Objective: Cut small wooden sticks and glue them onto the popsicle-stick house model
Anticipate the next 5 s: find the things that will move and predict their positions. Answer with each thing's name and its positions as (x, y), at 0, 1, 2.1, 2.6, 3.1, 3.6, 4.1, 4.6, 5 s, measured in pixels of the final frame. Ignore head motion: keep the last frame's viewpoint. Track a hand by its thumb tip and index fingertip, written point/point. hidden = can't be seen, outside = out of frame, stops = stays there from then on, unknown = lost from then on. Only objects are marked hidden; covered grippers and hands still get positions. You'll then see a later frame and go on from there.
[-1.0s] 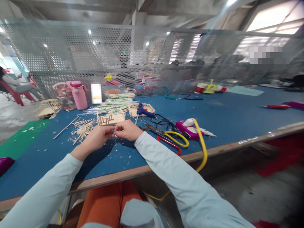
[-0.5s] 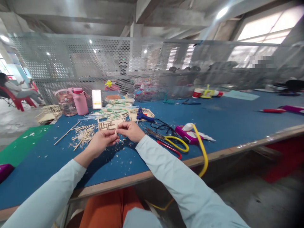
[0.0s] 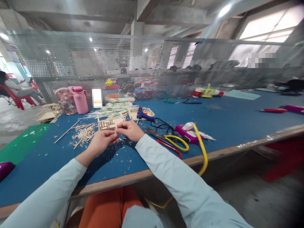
small wooden stick: (116, 130) (115, 131) (116, 130) (116, 130) (117, 131) (118, 131) (119, 131) (120, 132) (123, 131)
blue-handled cutting pliers: (153, 131) hidden (144, 125) (130, 121) (137, 121) (128, 132) (131, 136) (132, 135) (133, 138)
left hand: (120, 134)/(120, 135) (119, 133)/(118, 134) (119, 132)/(120, 133) (121, 136)/(123, 139) (121, 132)/(121, 135) (121, 133)/(120, 136) (123, 134)/(121, 137) (124, 134)/(121, 138) (124, 137)/(122, 145)
right hand: (115, 131)/(117, 133) (132, 130)/(125, 126) (148, 128)/(152, 133) (130, 133)/(135, 138) (140, 143)/(140, 136) (150, 143)/(139, 141) (140, 145)/(133, 139) (143, 144)/(131, 138) (143, 148)/(132, 139)

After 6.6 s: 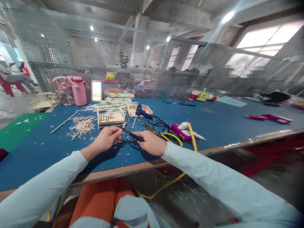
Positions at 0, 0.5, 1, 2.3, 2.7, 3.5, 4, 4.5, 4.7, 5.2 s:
small wooden stick: (124, 126) (123, 136) (116, 126) (111, 120) (116, 116) (115, 115) (117, 115) (118, 116) (118, 117) (114, 119)
blue-handled cutting pliers: (133, 135) (134, 125) (125, 142) (92, 136) stops
left hand: (125, 132)/(122, 137) (127, 133)/(125, 137) (117, 121)/(118, 123) (113, 124)/(110, 115) (104, 112)/(107, 102) (116, 119)/(118, 109) (117, 117)/(120, 110) (116, 116)/(119, 110) (116, 116)/(118, 110) (103, 115)/(101, 107)
right hand: (138, 142)/(130, 142) (141, 134)/(136, 125) (128, 149)/(130, 140) (112, 120)/(109, 122) (117, 119)/(114, 114) (116, 120)/(112, 116) (117, 119)/(113, 116) (127, 130)/(127, 129) (118, 121)/(117, 120) (114, 120)/(113, 122)

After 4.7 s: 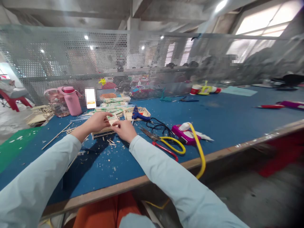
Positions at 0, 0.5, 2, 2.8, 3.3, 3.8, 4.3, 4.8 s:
small wooden stick: (112, 124) (109, 127) (153, 124) (112, 125) (109, 124) (108, 125) hidden hidden
blue-handled cutting pliers: (81, 152) (81, 152) (141, 131) stops
left hand: (110, 124)/(112, 117) (94, 125)/(92, 116) (138, 132)/(136, 130) (95, 122)/(96, 122) (102, 121)/(106, 113) (106, 127)/(110, 115) (108, 124)/(111, 113) (107, 123)/(111, 114)
right hand: (112, 128)/(112, 127) (108, 128)/(108, 129) (151, 127)/(151, 133) (111, 127)/(113, 131) (109, 127)/(109, 130) (109, 127)/(109, 129) (110, 127)/(110, 128) (114, 127)/(113, 127)

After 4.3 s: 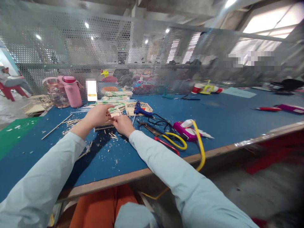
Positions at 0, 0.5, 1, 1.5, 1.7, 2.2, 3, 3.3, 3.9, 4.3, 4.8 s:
small wooden stick: hidden hidden hidden hidden (112, 116) (112, 117) (113, 118) (114, 118) (117, 125) (118, 127) (118, 129)
scissors with red and yellow handles: (166, 139) (166, 139) (166, 139) (166, 139) (166, 139) (166, 139) (166, 139) (166, 139) (166, 139) (161, 139) (172, 153)
left hand: (111, 117)/(114, 107) (110, 116)/(114, 107) (110, 116)/(114, 108) (110, 116)/(114, 108) (110, 116)/(114, 108) (110, 116)/(114, 108) (112, 117)/(115, 107) (109, 111)/(109, 102) (118, 127)/(121, 126) (116, 126)/(118, 126) (120, 130)/(121, 132)
right hand: (112, 121)/(112, 122) (116, 120)/(115, 120) (125, 131)/(126, 132) (117, 121)/(115, 120) (113, 118)/(112, 118) (113, 122)/(110, 122) (111, 121)/(109, 122) (113, 121)/(112, 120) (115, 129)/(112, 130) (166, 145)/(163, 136) (174, 157)/(163, 145)

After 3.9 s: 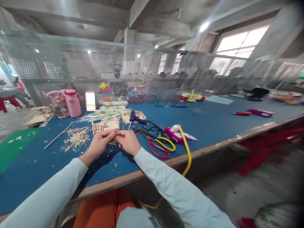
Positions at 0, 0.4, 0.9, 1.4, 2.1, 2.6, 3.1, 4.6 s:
small wooden stick: (115, 132) (116, 133) (116, 136) (117, 137) hidden hidden hidden (108, 130)
scissors with red and yellow handles: (157, 142) (153, 143) (162, 153) (132, 146) (131, 147) (131, 148) (134, 148) (156, 143)
left hand: (116, 133)/(118, 133) (114, 133)/(116, 133) (118, 136)/(119, 139) (120, 139)/(121, 142) (121, 144)/(120, 146) (120, 146)/(121, 147) (120, 146)/(121, 149) (112, 132)/(107, 121)
right hand: (113, 136)/(111, 136) (159, 148)/(156, 140) (165, 157)/(156, 148) (129, 150)/(129, 147) (128, 158)/(127, 143) (127, 160)/(127, 143) (134, 151)/(130, 147) (108, 133)/(108, 134)

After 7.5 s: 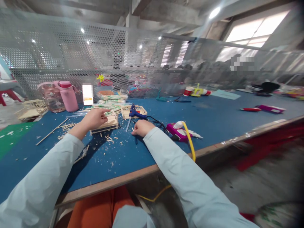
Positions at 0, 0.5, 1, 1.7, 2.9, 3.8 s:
small wooden stick: hidden hidden (107, 122) (92, 119) (90, 119) (89, 120)
blue hot glue gun: (136, 113) (136, 113) (136, 113) (136, 113) (125, 116) (124, 116)
left hand: (107, 119)/(110, 111) (107, 119)/(110, 111) (99, 111)/(101, 102) (90, 122)/(94, 116) (95, 128)/(90, 130) (95, 129)/(91, 130)
right hand: (132, 134)/(134, 133) (116, 127)/(119, 128) (107, 124)/(106, 125) (117, 121)/(115, 121) (126, 119)/(125, 121) (125, 119)/(126, 122)

